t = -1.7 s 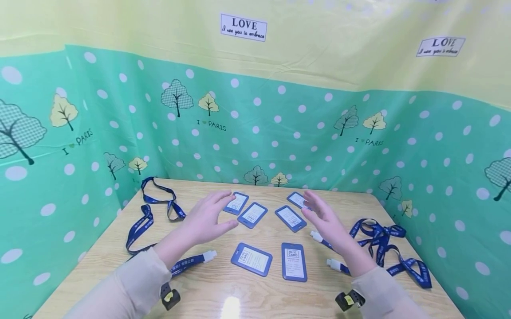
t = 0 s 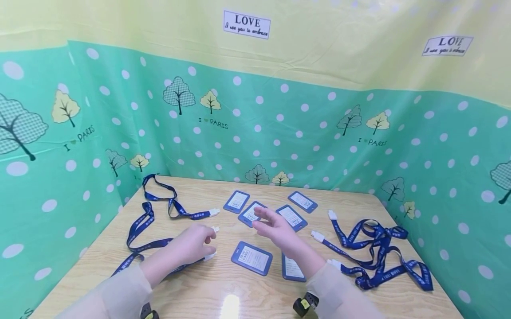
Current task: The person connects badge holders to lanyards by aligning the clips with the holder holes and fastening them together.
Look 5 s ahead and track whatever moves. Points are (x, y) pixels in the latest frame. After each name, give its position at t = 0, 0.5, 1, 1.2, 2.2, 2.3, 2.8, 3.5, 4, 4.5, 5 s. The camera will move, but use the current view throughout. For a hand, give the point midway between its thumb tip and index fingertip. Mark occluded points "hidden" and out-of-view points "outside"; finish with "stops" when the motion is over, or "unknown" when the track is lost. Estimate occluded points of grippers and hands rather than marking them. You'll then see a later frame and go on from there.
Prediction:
blue lanyard with white clip: (177, 269) (177, 269) (130, 259) stops
left hand: (212, 247) (206, 255) (204, 260) (203, 260) (207, 263) (208, 263) (211, 267) stops
right hand: (251, 216) (238, 224) (229, 230) (228, 231) (238, 237) (240, 237) (248, 241) (251, 229) (256, 221) (253, 235) (250, 251)

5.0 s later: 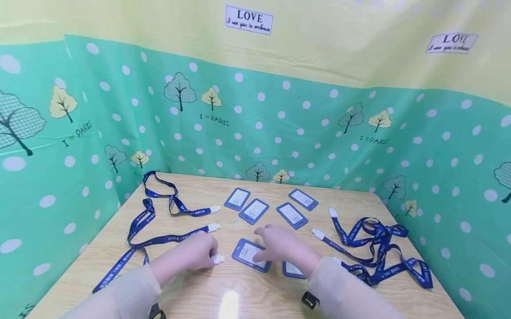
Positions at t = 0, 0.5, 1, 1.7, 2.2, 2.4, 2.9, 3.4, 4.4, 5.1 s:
blue badge holder: (252, 255) (251, 255) (251, 255) (252, 256) (252, 259) (252, 262) stops
right hand: (250, 248) (249, 255) (250, 259) (251, 263) (251, 267) (252, 270) (252, 274) stops

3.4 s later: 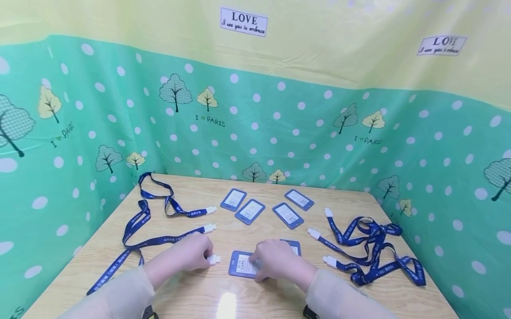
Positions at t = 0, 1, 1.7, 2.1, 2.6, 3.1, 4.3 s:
blue lanyard with white clip: (125, 256) (125, 255) (128, 253) (131, 251) (134, 249) stops
left hand: (206, 267) (211, 264) (213, 267) (214, 268) (216, 265) (217, 265) (221, 266)

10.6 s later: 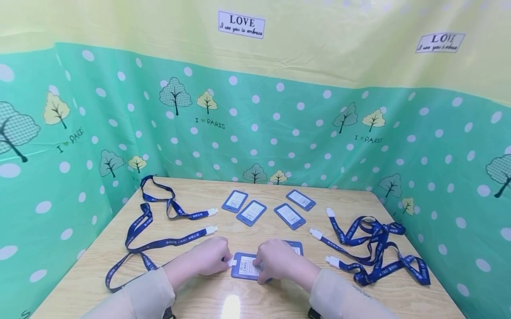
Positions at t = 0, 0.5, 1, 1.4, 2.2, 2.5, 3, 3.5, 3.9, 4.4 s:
left hand: (224, 271) (224, 274) (228, 271) (231, 260) (237, 226) (235, 219) (229, 211) (223, 211) (218, 212) (212, 219)
right hand: (251, 278) (253, 280) (252, 280) (253, 267) (253, 217) (254, 210) (251, 203) (250, 202) (245, 205) (238, 212)

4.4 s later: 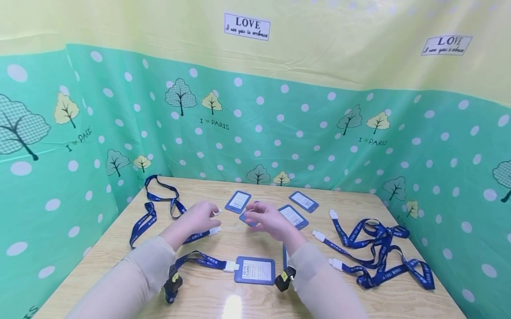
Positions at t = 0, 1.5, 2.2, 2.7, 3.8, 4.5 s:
blue lanyard with white clip: (133, 237) (132, 240) (139, 242) (144, 243) (150, 242) (151, 241)
left hand: (215, 219) (210, 235) (218, 238) (222, 239) (228, 243) (228, 243)
right hand: (241, 213) (233, 224) (241, 226) (247, 228) (252, 236) (255, 215)

